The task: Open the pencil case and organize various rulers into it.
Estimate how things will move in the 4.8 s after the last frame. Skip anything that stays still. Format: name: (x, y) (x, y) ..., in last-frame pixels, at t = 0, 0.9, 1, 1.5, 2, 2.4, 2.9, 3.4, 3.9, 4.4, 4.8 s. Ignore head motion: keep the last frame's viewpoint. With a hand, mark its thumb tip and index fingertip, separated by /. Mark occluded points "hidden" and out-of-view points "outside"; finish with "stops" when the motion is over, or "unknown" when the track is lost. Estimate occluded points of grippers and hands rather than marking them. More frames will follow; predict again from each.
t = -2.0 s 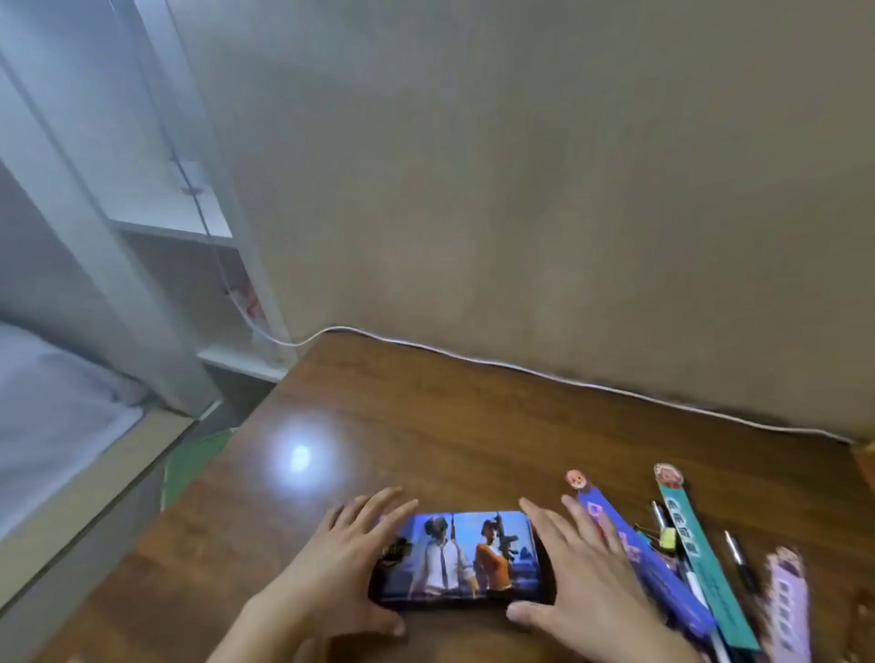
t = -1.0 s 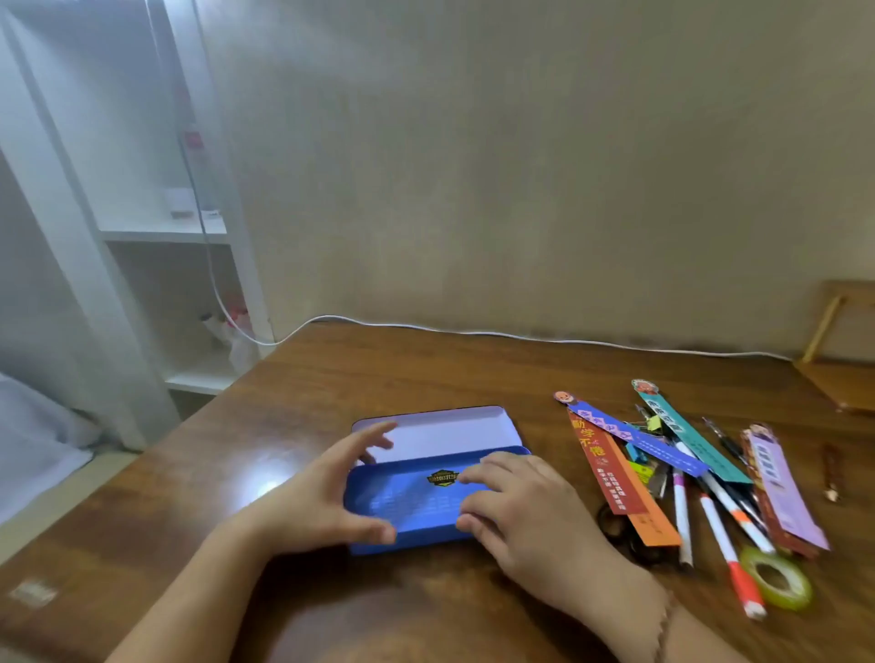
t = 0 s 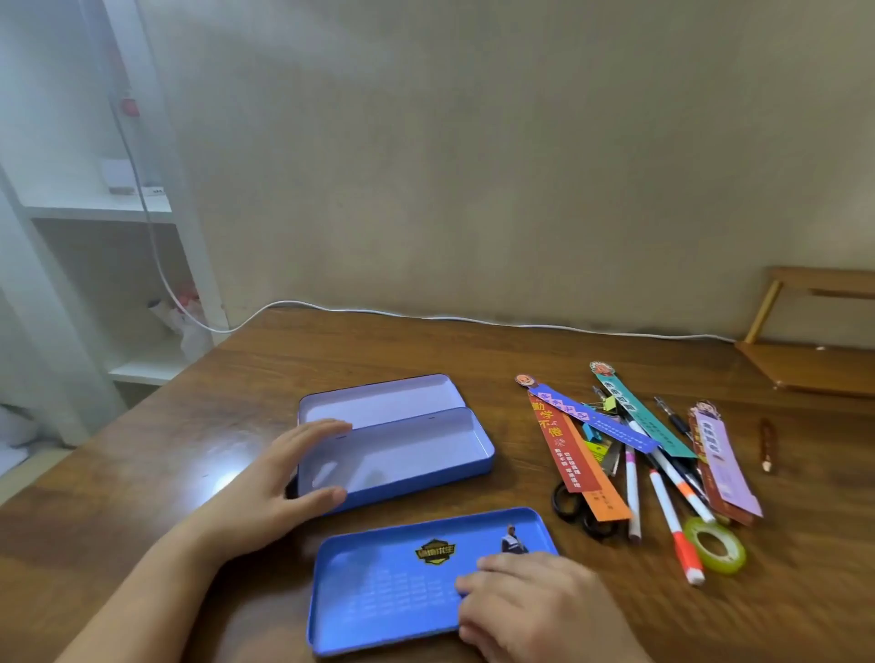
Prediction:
blue inner tray: (431, 577) (437, 525) stops
orange-red bookmark ruler: (563, 440) (507, 416) (493, 421) (489, 458) (456, 397) hidden hidden hidden hidden hidden hidden
blue-violet bookmark ruler: (588, 414) (588, 414) (588, 414) (593, 403) (482, 446) (493, 428) (468, 406) (517, 415) hidden hidden hidden
orange bookmark ruler: (596, 487) (596, 487) (596, 487) (596, 487) (596, 487) (596, 487) (566, 457) (536, 415) (527, 413) stops
left hand: (343, 488)/(353, 426) (538, 401)/(566, 444) (536, 414)/(558, 425) (496, 418)/(526, 425) (471, 396)/(523, 416) (482, 399)/(527, 420) (469, 390)/(515, 400) (523, 418)/(571, 436) stops
right hand: (461, 655)/(474, 652) (557, 461)/(543, 452) (526, 479)/(518, 470) (650, 426)/(647, 414) (529, 485)/(511, 493) (524, 491)/(532, 477) (551, 475)/(581, 455) (552, 445)/(565, 418) (533, 529)/(530, 469) (599, 420)/(612, 418) (657, 431)/(673, 415)

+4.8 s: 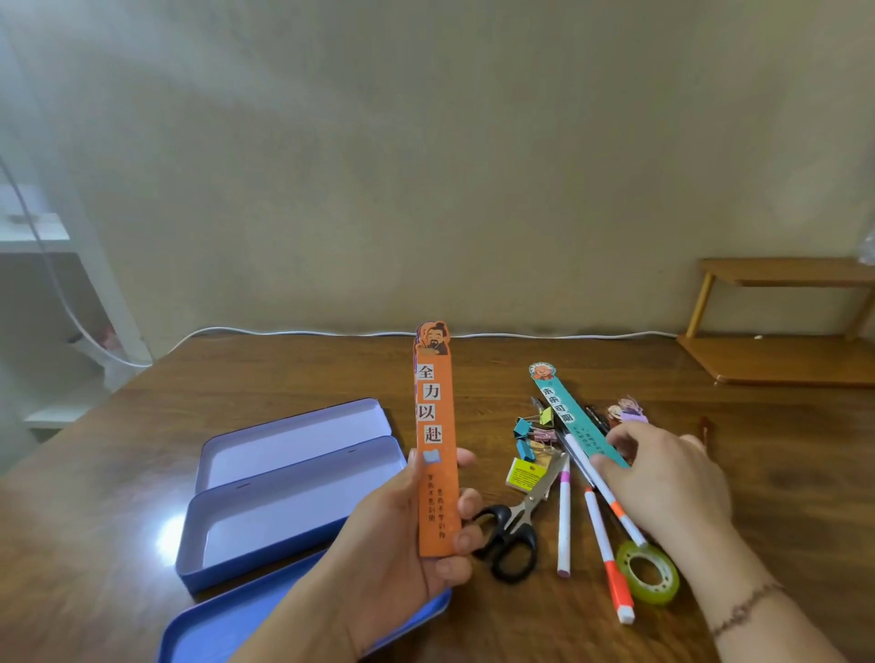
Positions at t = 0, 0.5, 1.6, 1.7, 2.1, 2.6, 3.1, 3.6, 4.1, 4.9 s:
teal bookmark ruler: (574, 417) (502, 380) (448, 440) (454, 442) (459, 445) (437, 441) (420, 442) (424, 426) (416, 412) (432, 420)
lilac bookmark ruler: (632, 414) (632, 414) (632, 414) (654, 469) (650, 461) (518, 410) (459, 451) (449, 438) (440, 437) (442, 433)
left hand: (431, 447)/(486, 460) (432, 443)/(489, 457) (434, 444)/(483, 463) (436, 446)/(486, 467) (436, 449)/(490, 471) (441, 444)/(495, 458) (432, 455)/(490, 453) (438, 455)/(497, 455) (442, 454)/(495, 448) (454, 456)/(492, 443)
right hand: (589, 445)/(606, 425) (519, 447)/(529, 423) (658, 443)/(686, 471) (654, 465)/(698, 508) (644, 492)/(680, 478) (544, 446)/(542, 427) (441, 554)/(450, 470) (456, 569)/(452, 483) (455, 566)/(450, 492) (557, 435)/(561, 419)

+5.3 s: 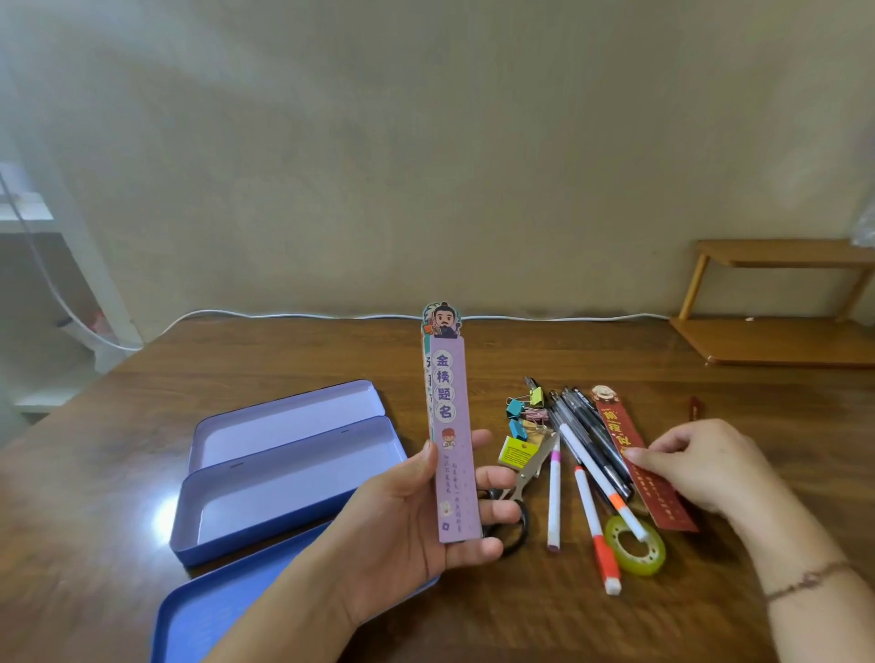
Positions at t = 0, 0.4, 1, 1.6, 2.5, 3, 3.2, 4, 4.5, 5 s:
lilac bookmark ruler: (451, 424) (467, 433) hidden hidden hidden hidden hidden hidden hidden hidden
dark red bookmark ruler: (640, 458) (542, 401) (500, 454) (533, 489) (617, 495) (607, 477) (550, 406) (442, 502) (416, 437) (414, 448)
left hand: (449, 441)/(503, 438) (468, 452)/(515, 453) (487, 480)/(542, 501) (491, 495)/(541, 553) (548, 589)/(568, 544) (555, 583)/(561, 553) (522, 529)/(516, 498) (408, 418)/(463, 387) (398, 418)/(410, 379) (348, 384)/(335, 321)
right hand: (617, 447)/(642, 460) (559, 412)/(550, 420) (531, 415)/(553, 358) (622, 381)/(593, 389) (765, 357)/(690, 382) (700, 357)/(615, 385) (559, 402)/(496, 391) (464, 508)/(387, 486) (441, 537)/(479, 503) (440, 536)/(469, 502)

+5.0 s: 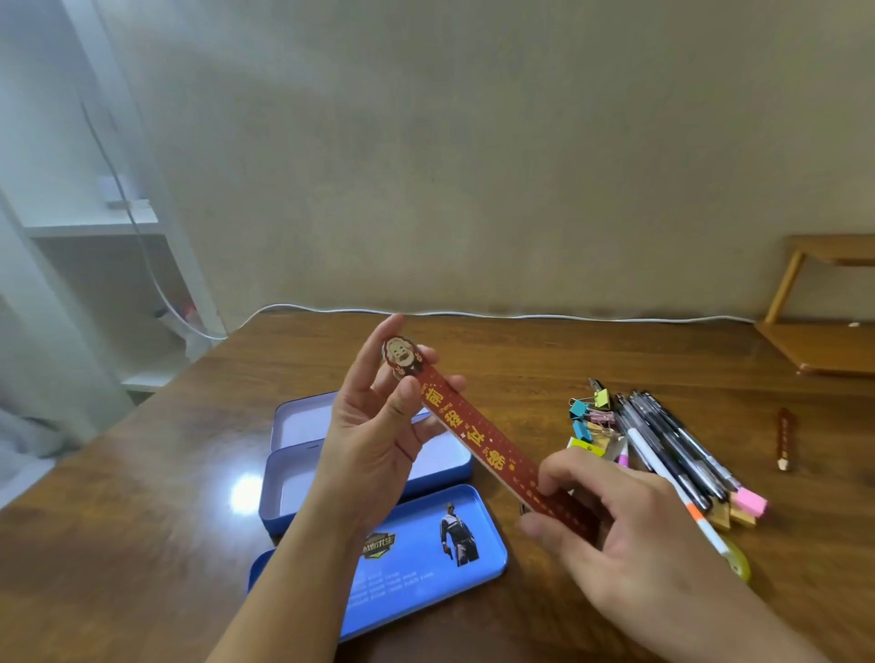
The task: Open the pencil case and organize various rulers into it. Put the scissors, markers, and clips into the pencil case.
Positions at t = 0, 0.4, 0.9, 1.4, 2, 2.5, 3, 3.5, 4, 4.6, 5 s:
blue tin pencil case: (362, 451) (362, 451) (362, 451) (347, 441) (369, 441) (380, 441) (389, 443) stops
dark red bookmark ruler: (485, 442) (486, 436) (399, 449) (344, 457) (350, 452) (346, 462) (346, 462) (346, 462) (346, 462) (346, 462) (385, 463)
black-handled scissors: (576, 496) (576, 496) (576, 496) (576, 496) (576, 496) (577, 499) (588, 486) (371, 449) (343, 486) (361, 484) (358, 488)
left hand: (425, 376)/(410, 316) (428, 375)/(420, 328) (294, 400)/(297, 372) (329, 516)/(335, 436) (329, 519)/(316, 495) (339, 525)/(325, 485) (288, 442)/(305, 435) (285, 451)/(300, 443) (308, 466)/(318, 465) (347, 500)/(357, 467) (347, 523)/(353, 483)
right hand: (511, 529)/(540, 497) (511, 502)/(529, 489) (456, 452)/(444, 433) (392, 444)/(387, 439) (398, 419)/(414, 409) (629, 521)/(592, 499) (575, 490)/(569, 490) (376, 430)/(349, 429) (353, 468)/(334, 467) (454, 429)/(447, 423) (444, 473)/(446, 444)

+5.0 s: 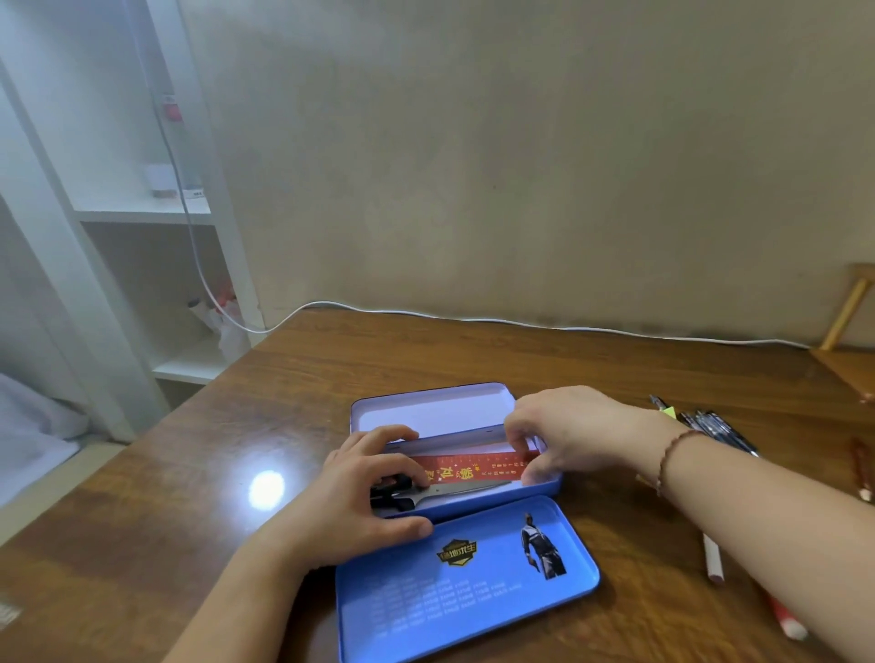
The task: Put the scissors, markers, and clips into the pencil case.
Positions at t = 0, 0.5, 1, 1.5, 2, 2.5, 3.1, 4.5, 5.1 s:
blue tin pencil case: (448, 447) (446, 447) (477, 460) stops
dark red bookmark ruler: (462, 469) (460, 459) (480, 473) stops
black-handled scissors: (427, 492) (427, 491) (448, 496) (467, 505) stops
white marker with red cap: (782, 612) (782, 612) (782, 612) (782, 612) (795, 577) (764, 579) (449, 445) (443, 462) (433, 467)
white marker with orange band: (748, 498) (748, 498) (748, 498) (748, 498) (748, 498) (748, 498) (748, 498) hidden (732, 534)
left hand: (432, 528)/(432, 487) (431, 510)/(433, 481) (439, 525)/(447, 454) (442, 513)/(447, 445) (428, 477)/(432, 448) (432, 480)/(437, 455) (410, 432)/(421, 423) (399, 459)/(410, 448) (589, 473)/(597, 454)
right hand: (516, 482)/(517, 453) (492, 462)/(504, 448) (709, 435)/(697, 425) (747, 483)/(770, 496) (750, 542)/(721, 547) (725, 561)/(720, 557) (448, 456)/(451, 447) (494, 374)/(515, 387) (708, 516)/(753, 526)

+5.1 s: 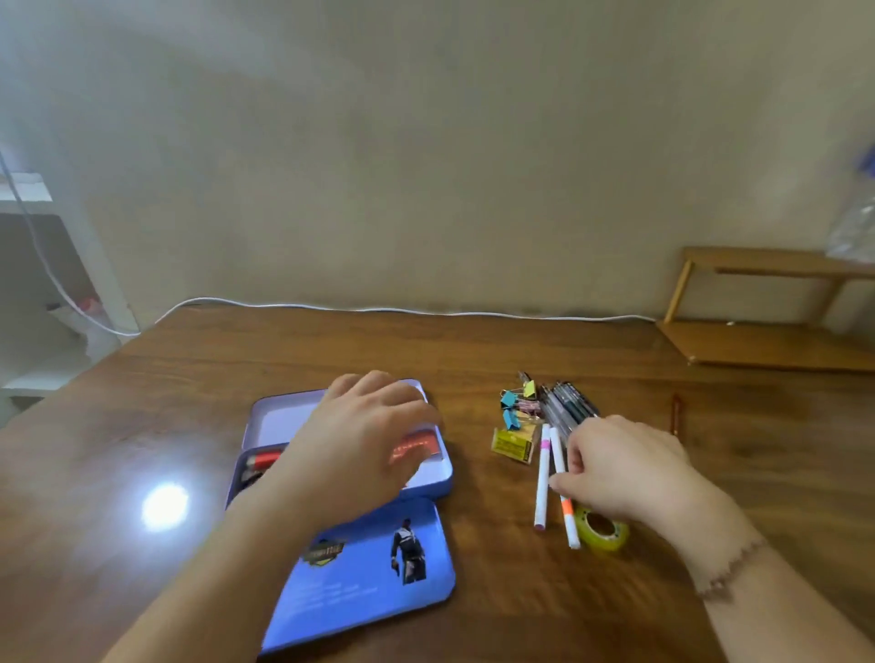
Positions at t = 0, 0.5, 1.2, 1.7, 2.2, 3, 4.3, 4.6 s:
white marker with red cap: (273, 458) (314, 448) stops
white marker with orange band: (563, 487) (501, 414) (316, 450) (339, 448) stops
white marker with pink band: (543, 476) (543, 476) (543, 476) (529, 478) (544, 490) (475, 465) (354, 454) (354, 454)
left hand: (431, 447)/(441, 429) (299, 452)/(308, 444) (310, 456)/(308, 459) (311, 457)/(310, 460) (311, 457)/(313, 461) (309, 458)/(315, 460) (327, 432)/(331, 426) (494, 485)/(495, 477)
right hand: (544, 473)/(577, 477) (502, 420)/(517, 436) (335, 440)/(344, 434) (536, 463)/(526, 464) (547, 464)/(543, 459) (517, 448)/(503, 443) (602, 387)/(594, 387) (638, 454)/(641, 449)

